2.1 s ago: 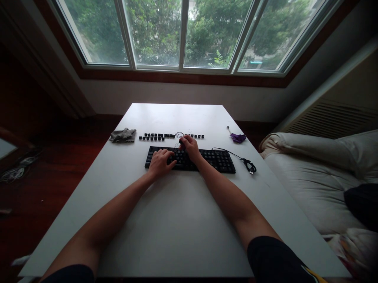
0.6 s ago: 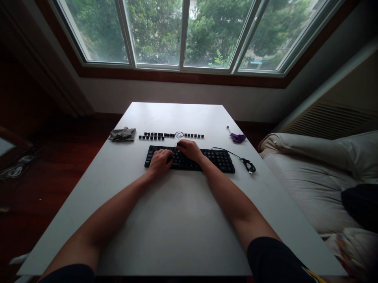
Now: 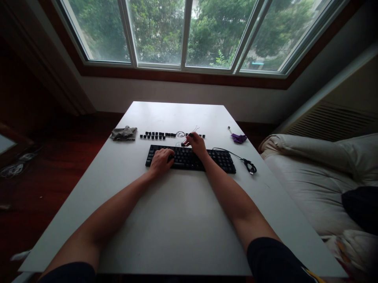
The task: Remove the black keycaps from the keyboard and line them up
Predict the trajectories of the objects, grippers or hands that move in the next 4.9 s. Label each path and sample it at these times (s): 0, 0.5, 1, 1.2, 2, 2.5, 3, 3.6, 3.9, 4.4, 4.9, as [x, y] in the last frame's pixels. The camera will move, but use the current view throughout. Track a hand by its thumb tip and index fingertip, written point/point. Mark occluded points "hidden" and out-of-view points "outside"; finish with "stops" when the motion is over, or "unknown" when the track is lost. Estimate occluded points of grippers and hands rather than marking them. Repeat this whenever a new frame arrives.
black keycap: [183, 145] hidden hidden hidden [174, 155] [174, 155] [174, 155] [174, 155] [174, 155] [173, 153] [167, 137]
left hand: [173, 160]/[174, 156] [173, 159]/[175, 153] [172, 160]/[178, 156] [173, 160]/[177, 155] [172, 157]/[176, 154] [173, 159]/[177, 153] [174, 158]/[176, 154] [174, 159]/[176, 154] [173, 159]/[176, 155] [172, 154]/[175, 150] [167, 137]/[169, 136]

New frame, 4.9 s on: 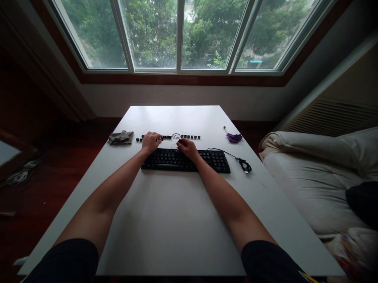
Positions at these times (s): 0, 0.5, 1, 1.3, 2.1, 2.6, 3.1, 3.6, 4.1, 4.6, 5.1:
black keycap: hidden hidden hidden hidden hidden [177, 152] [177, 151] [176, 148] [176, 148] [175, 151] [170, 148]
left hand: [161, 140]/[163, 138] [163, 141]/[164, 140] [162, 141]/[162, 139] [162, 141]/[163, 138] [174, 150]/[175, 149] [174, 150]/[175, 150] [175, 149]/[175, 150] [176, 150]/[177, 148] [176, 149]/[175, 150] [175, 152]/[175, 152] [172, 149]/[169, 153]
right hand: [177, 144]/[178, 145] [178, 143]/[179, 144] [177, 143]/[179, 144] [177, 143]/[179, 144] [177, 144]/[178, 144] [176, 146]/[176, 146] [177, 144]/[178, 145] [177, 144]/[179, 145] [177, 144]/[179, 145] [180, 141]/[181, 143] [184, 138]/[184, 141]

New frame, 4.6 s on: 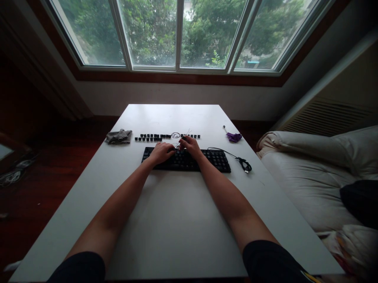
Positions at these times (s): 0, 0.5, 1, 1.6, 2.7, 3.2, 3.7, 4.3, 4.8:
black keycap: [175, 150] [170, 147] [167, 148] [167, 147] [163, 140] [165, 137] [164, 139] stops
left hand: [175, 152]/[175, 151] [173, 148]/[169, 153] [170, 147]/[165, 152] [168, 151]/[170, 149] [163, 142]/[166, 138] [165, 139]/[167, 138] [164, 140]/[166, 138] [166, 139]/[168, 138] [181, 160]/[177, 153]

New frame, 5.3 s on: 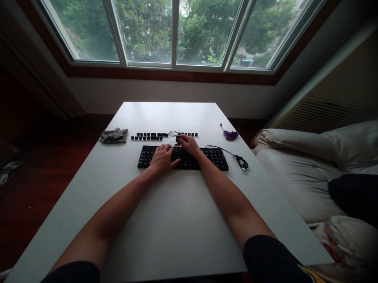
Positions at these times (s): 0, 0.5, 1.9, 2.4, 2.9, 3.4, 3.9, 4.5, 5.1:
black keycap: hidden [176, 151] [176, 150] [174, 147] [175, 147] [174, 147] [174, 147] [173, 147] [162, 144]
left hand: [180, 160]/[175, 152] [180, 159]/[175, 151] [180, 160]/[174, 151] [175, 151]/[174, 147] [175, 150]/[175, 147] [174, 150]/[176, 146] [172, 151]/[176, 148] [173, 151]/[177, 147] [164, 144]/[164, 142]

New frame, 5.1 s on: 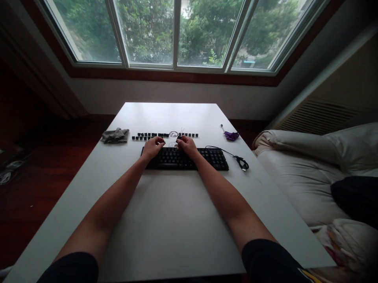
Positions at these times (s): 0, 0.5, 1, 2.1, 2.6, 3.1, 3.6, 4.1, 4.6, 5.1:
black keycap: [162, 144] [167, 137] stops
left hand: [164, 144]/[165, 142] [168, 139]/[169, 138] [167, 140]/[168, 137] [172, 148]/[172, 148] [180, 161]/[178, 153] [180, 161]/[177, 154] [179, 160]/[177, 154] [176, 153]/[175, 149] [174, 150]/[176, 147] [174, 150]/[173, 144]
right hand: [177, 140]/[179, 142] [178, 140]/[180, 142] [178, 140]/[180, 142] [180, 137]/[181, 142] [181, 139]/[183, 143] [181, 148]/[180, 147] [180, 146]/[180, 145] [181, 140]/[182, 140] [178, 142]/[180, 142] [177, 141]/[180, 142]

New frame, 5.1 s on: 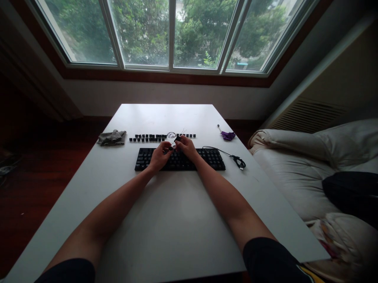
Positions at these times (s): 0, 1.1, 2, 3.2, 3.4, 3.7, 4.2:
black keycap: [171, 148] [173, 149] [162, 143] [164, 144] [167, 140] stops
left hand: [172, 151]/[171, 145] [174, 154]/[176, 150] [164, 145]/[165, 141] [166, 147]/[166, 145] [168, 143]/[169, 141] [169, 140]/[169, 138] [168, 141]/[168, 138]

